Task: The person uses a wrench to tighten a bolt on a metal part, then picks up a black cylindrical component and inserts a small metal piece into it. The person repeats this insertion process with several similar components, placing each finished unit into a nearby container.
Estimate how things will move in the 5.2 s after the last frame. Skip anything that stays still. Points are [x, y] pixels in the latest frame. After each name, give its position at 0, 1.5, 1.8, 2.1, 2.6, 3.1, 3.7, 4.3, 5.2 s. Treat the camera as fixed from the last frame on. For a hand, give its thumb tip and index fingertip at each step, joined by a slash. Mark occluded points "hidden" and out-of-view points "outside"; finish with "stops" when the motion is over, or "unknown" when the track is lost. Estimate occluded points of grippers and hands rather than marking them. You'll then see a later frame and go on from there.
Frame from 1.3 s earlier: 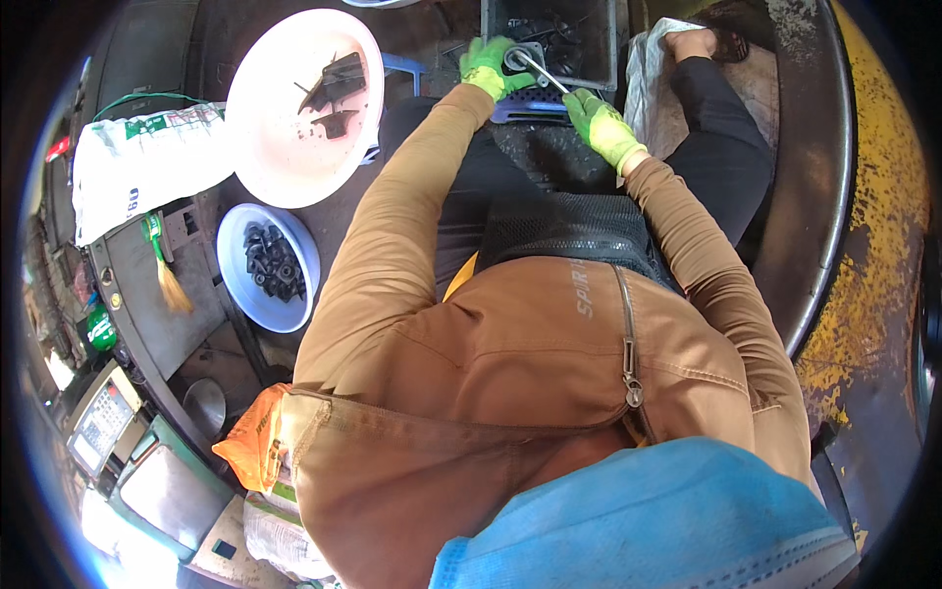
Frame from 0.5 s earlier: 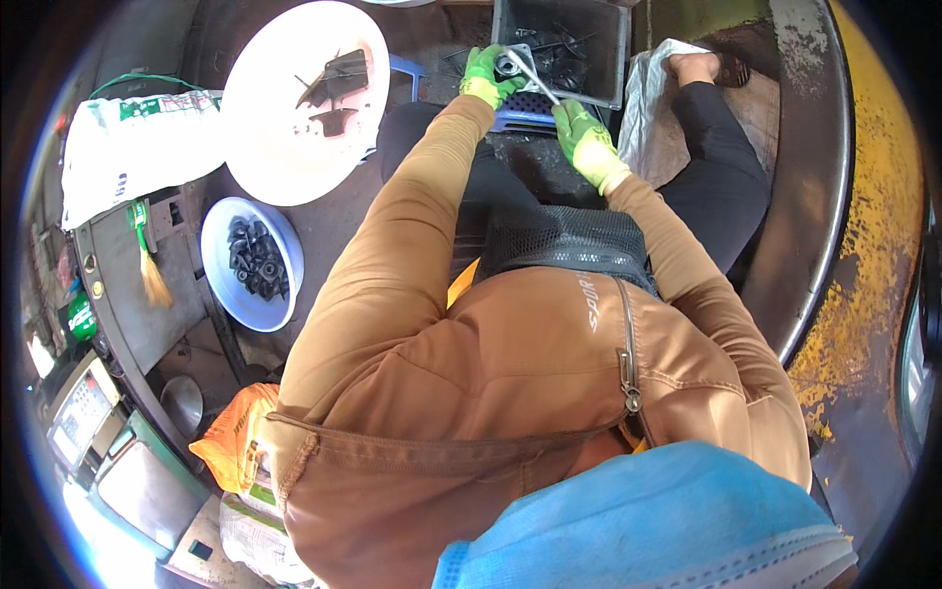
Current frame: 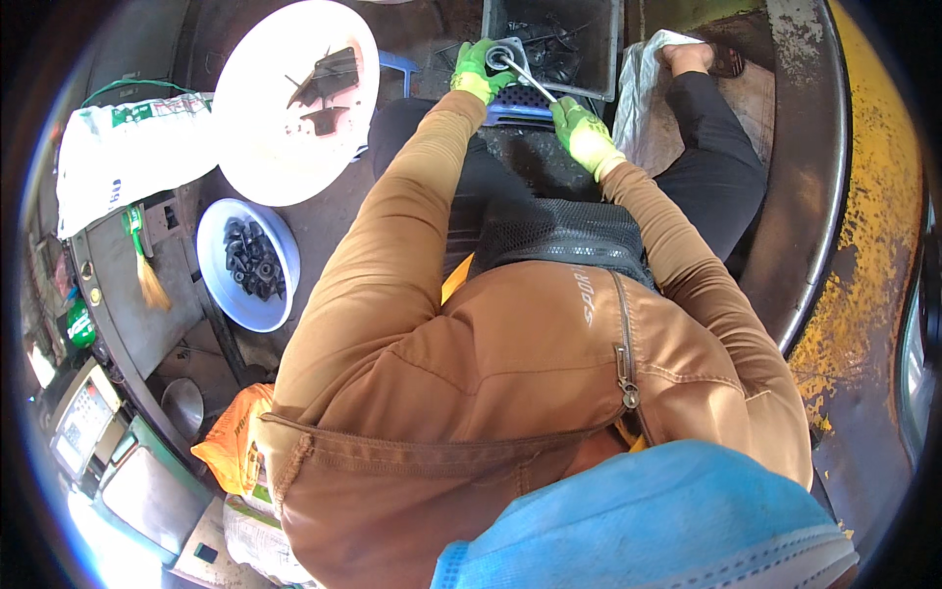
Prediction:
L-shaped metal wrench: [533, 81] [537, 85] [537, 82] [533, 83] [612, 49] [665, 79] [577, 90] [520, 102] outside
black cylindrical plastic component: [502, 57] [504, 57] [506, 57] [506, 57] [460, 18] outside hidden hidden hidden
left hand: [511, 82]/[496, 49] [515, 80]/[502, 45] [510, 80]/[500, 45] [510, 80]/[500, 45] [480, 24]/[459, 10] outside [571, 63]/[586, 67] [514, 54]/[532, 58] outside
right hand: [553, 102]/[556, 103] [555, 111]/[560, 115] [557, 106]/[560, 107] [557, 105]/[559, 106] [631, 123]/[622, 100] [665, 121]/[651, 125] [650, 156]/[653, 120] [862, 492]/[872, 477] unknown

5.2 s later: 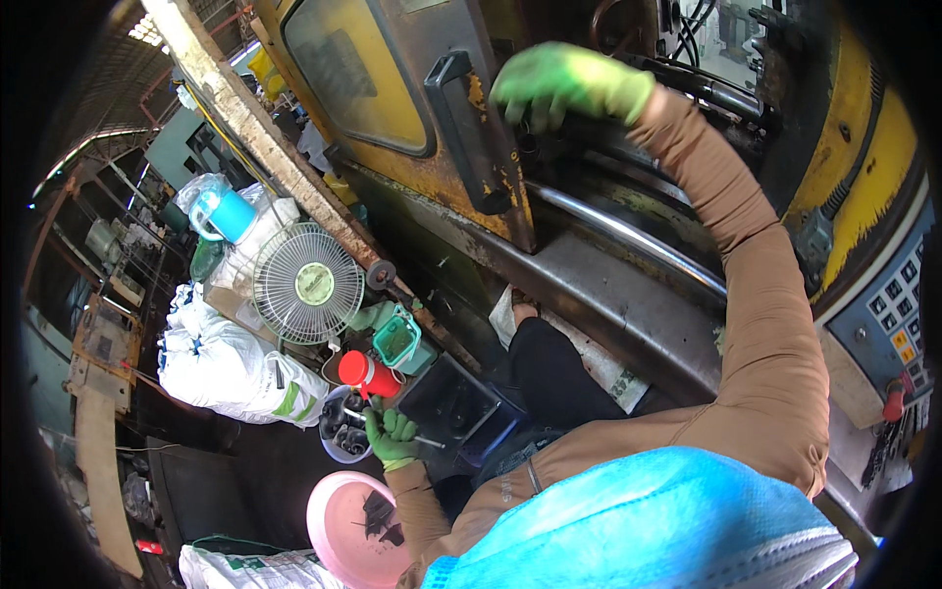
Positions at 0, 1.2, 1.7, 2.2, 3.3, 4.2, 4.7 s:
L-shaped metal wrench: [391, 428] [396, 409] [373, 490] [360, 546] [471, 447] [464, 464] [464, 467]
black molded plastic part with square flange: hidden [701, 11] [414, 209] [367, 527] [398, 547] stops
yellow sliding machine door with window: [390, 96] [390, 96] [390, 96] [413, 209] [451, 267] [427, 308] [427, 308]
left hand: [362, 412]/[375, 400] [397, 392]/[408, 387] [382, 338]/[415, 316] [370, 536]/[366, 536] [447, 438]/[452, 434] [458, 453]/[462, 449] [459, 455]/[463, 455]
right hand: [519, 81]/[507, 96] [696, 20]/[703, 22] [470, 210]/[433, 218] [437, 146]/[454, 91] [524, 198]/[535, 168] [668, 192]/[668, 176] [671, 187]/[685, 174]

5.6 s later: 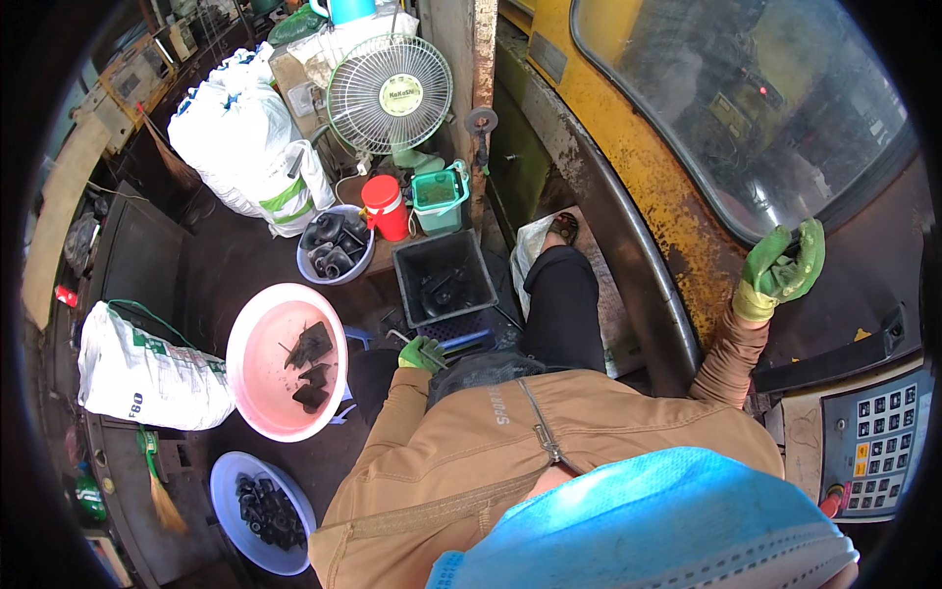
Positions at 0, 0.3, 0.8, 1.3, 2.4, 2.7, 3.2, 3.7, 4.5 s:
L-shaped metal wrench: [418, 349] [418, 349] [418, 350] [418, 349] [518, 251] [502, 262] [445, 306] [442, 317] [446, 320]
black cylindrical plastic component: [439, 294] [439, 294] [439, 294] [439, 294] [439, 294] [437, 289] [420, 304] stops
left hand: [419, 334]/[424, 339] [418, 335]/[423, 340] [417, 337]/[422, 341] [417, 337]/[424, 340] [423, 299]/[419, 293] [449, 312]/[440, 299] [435, 312]/[420, 303] stops
right hand: [788, 230]/[806, 226] [787, 229]/[806, 224] [787, 230]/[805, 227] [788, 232]/[805, 228] [513, 277]/[506, 277] [506, 286]/[497, 289] [465, 321]/[462, 323] [459, 326]/[462, 326] [461, 329]/[467, 331]

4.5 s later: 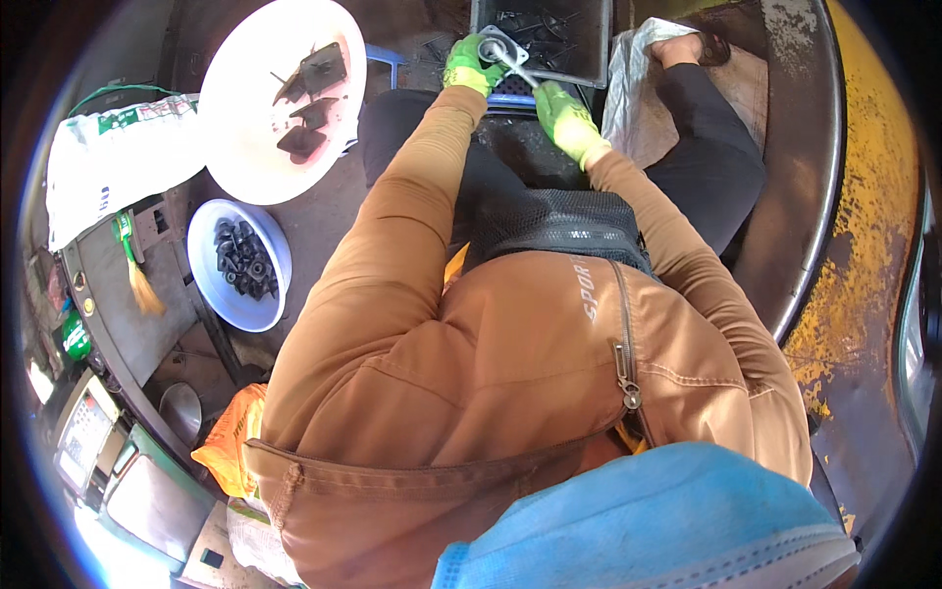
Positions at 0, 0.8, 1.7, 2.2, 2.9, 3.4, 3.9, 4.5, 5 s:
L-shaped metal wrench: [521, 72] [524, 69] [520, 65] [660, 65] [663, 57] [612, 42] [520, 62] [533, 46] [527, 57]
black cylindrical plastic component: [496, 49] [497, 44] [498, 44] outside hidden hidden hidden hidden hidden
black cylindrical plastic component: hidden hidden hidden hidden [526, 26] [522, 8] [490, 40] stops
left hand: [501, 63]/[489, 39] [509, 62]/[488, 39] [506, 63]/[489, 38] outside [529, 39]/[520, 36] [504, 10]/[503, 13] [498, 65]/[472, 28] [505, 64]/[485, 28] [507, 63]/[485, 29]
right hand: [539, 93]/[543, 96] [543, 94]/[548, 97] [540, 94]/[544, 97] [646, 123]/[647, 101] [658, 90]/[637, 94] [613, 81]/[600, 87] [539, 87]/[541, 92] stops

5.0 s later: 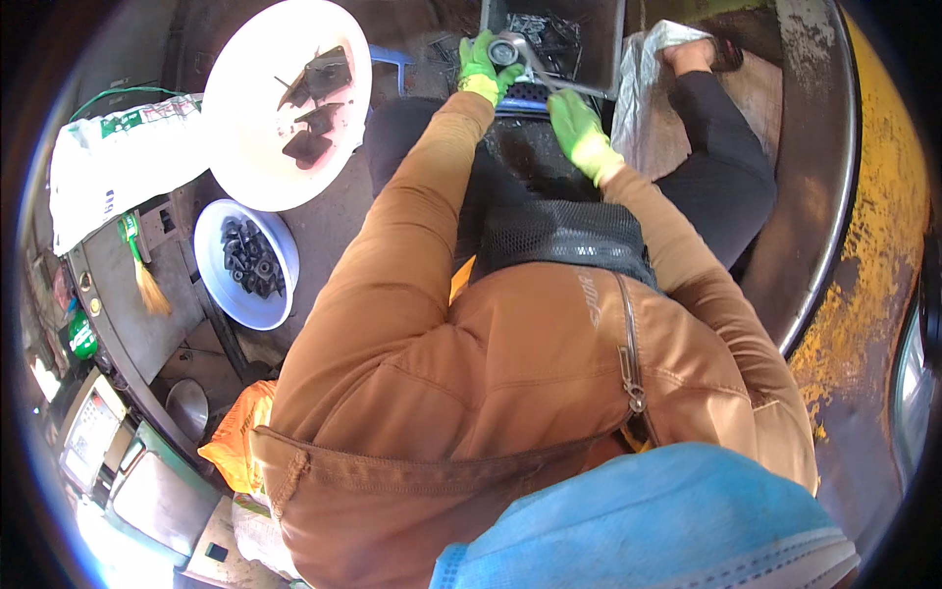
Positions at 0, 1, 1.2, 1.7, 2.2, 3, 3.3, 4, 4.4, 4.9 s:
L-shaped metal wrench: [537, 68] [539, 54] [534, 62] [532, 63] [538, 63] [671, 43] [681, 82] [692, 79] [676, 88] [587, 52]
black cylindrical plastic component: [505, 52] [505, 51] [503, 51] [503, 51] [502, 50] outside outside hidden hidden hidden
black cylindrical plastic component: hidden hidden hidden hidden hidden hidden hidden hidden [525, 42] [502, 41]
left hand: [516, 72]/[494, 36] [515, 74]/[488, 36] [520, 74]/[491, 33] [514, 69]/[484, 33] [516, 71]/[485, 31] [529, 9]/outside outside [519, 16]/[520, 10] [518, 52]/[517, 51] [481, 43]/[481, 45]
right hand: [555, 98]/[551, 99] [551, 94]/[552, 99] [549, 102]/[550, 102] [546, 100]/[546, 105] [556, 97]/[556, 100] [665, 101]/[654, 99] [666, 134]/[658, 132] [681, 121]/[664, 126] [653, 146]/[654, 132] [594, 86]/[585, 97]

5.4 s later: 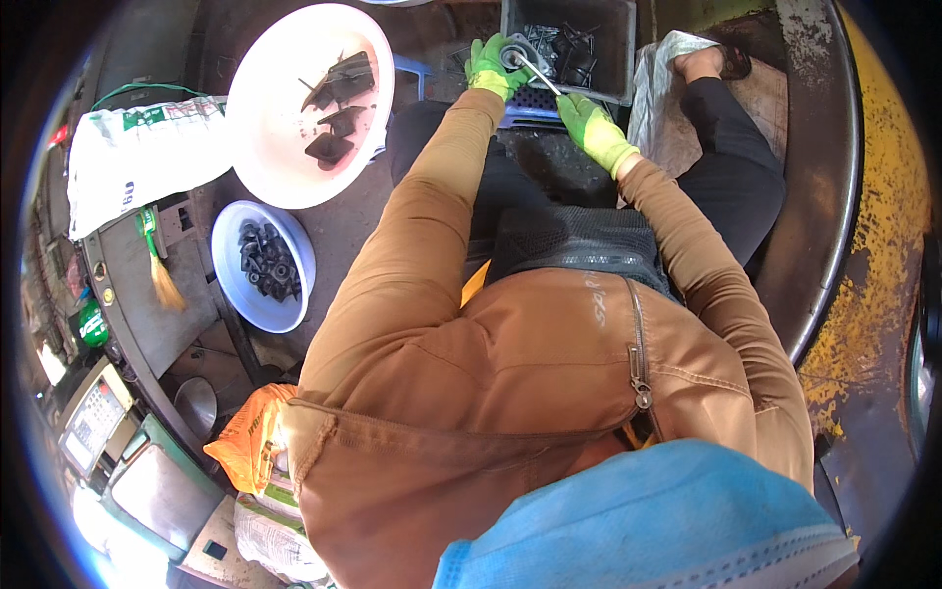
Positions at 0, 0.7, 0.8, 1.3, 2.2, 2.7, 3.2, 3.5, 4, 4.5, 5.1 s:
L-shaped metal wrench: [540, 75] [552, 61] [543, 82] [541, 81] [553, 62] [553, 67] [608, 50] [692, 94] [717, 94] [688, 78] [546, 80]
black cylindrical plastic component: [515, 56] [521, 59] [520, 59] [520, 58] [521, 59] [522, 60] [499, 37] outside hidden hidden hidden
black cylindrical plastic component: hidden hidden hidden hidden [575, 53] [575, 53] [575, 53] [575, 53] [575, 53] [559, 46] [518, 60]
left hand: [528, 63]/[498, 36] [533, 73]/[508, 40] [536, 75]/[507, 39] [535, 78]/[505, 41] [533, 78]/[508, 41] [540, 75]/[508, 40] [519, 50]/[490, 23] outside [547, 20]/[535, 18] [561, 54]/[557, 44] [520, 87]/[499, 61]
right hand: [559, 100]/[558, 105] [564, 99]/[564, 104] [563, 106]/[567, 114] [559, 104]/[563, 110] [570, 101]/[571, 102] [572, 104]/[573, 107] [622, 113]/[616, 97] [695, 132]/[683, 145] [691, 147]/[688, 144] [684, 122]/[671, 129] [566, 107]/[568, 110]

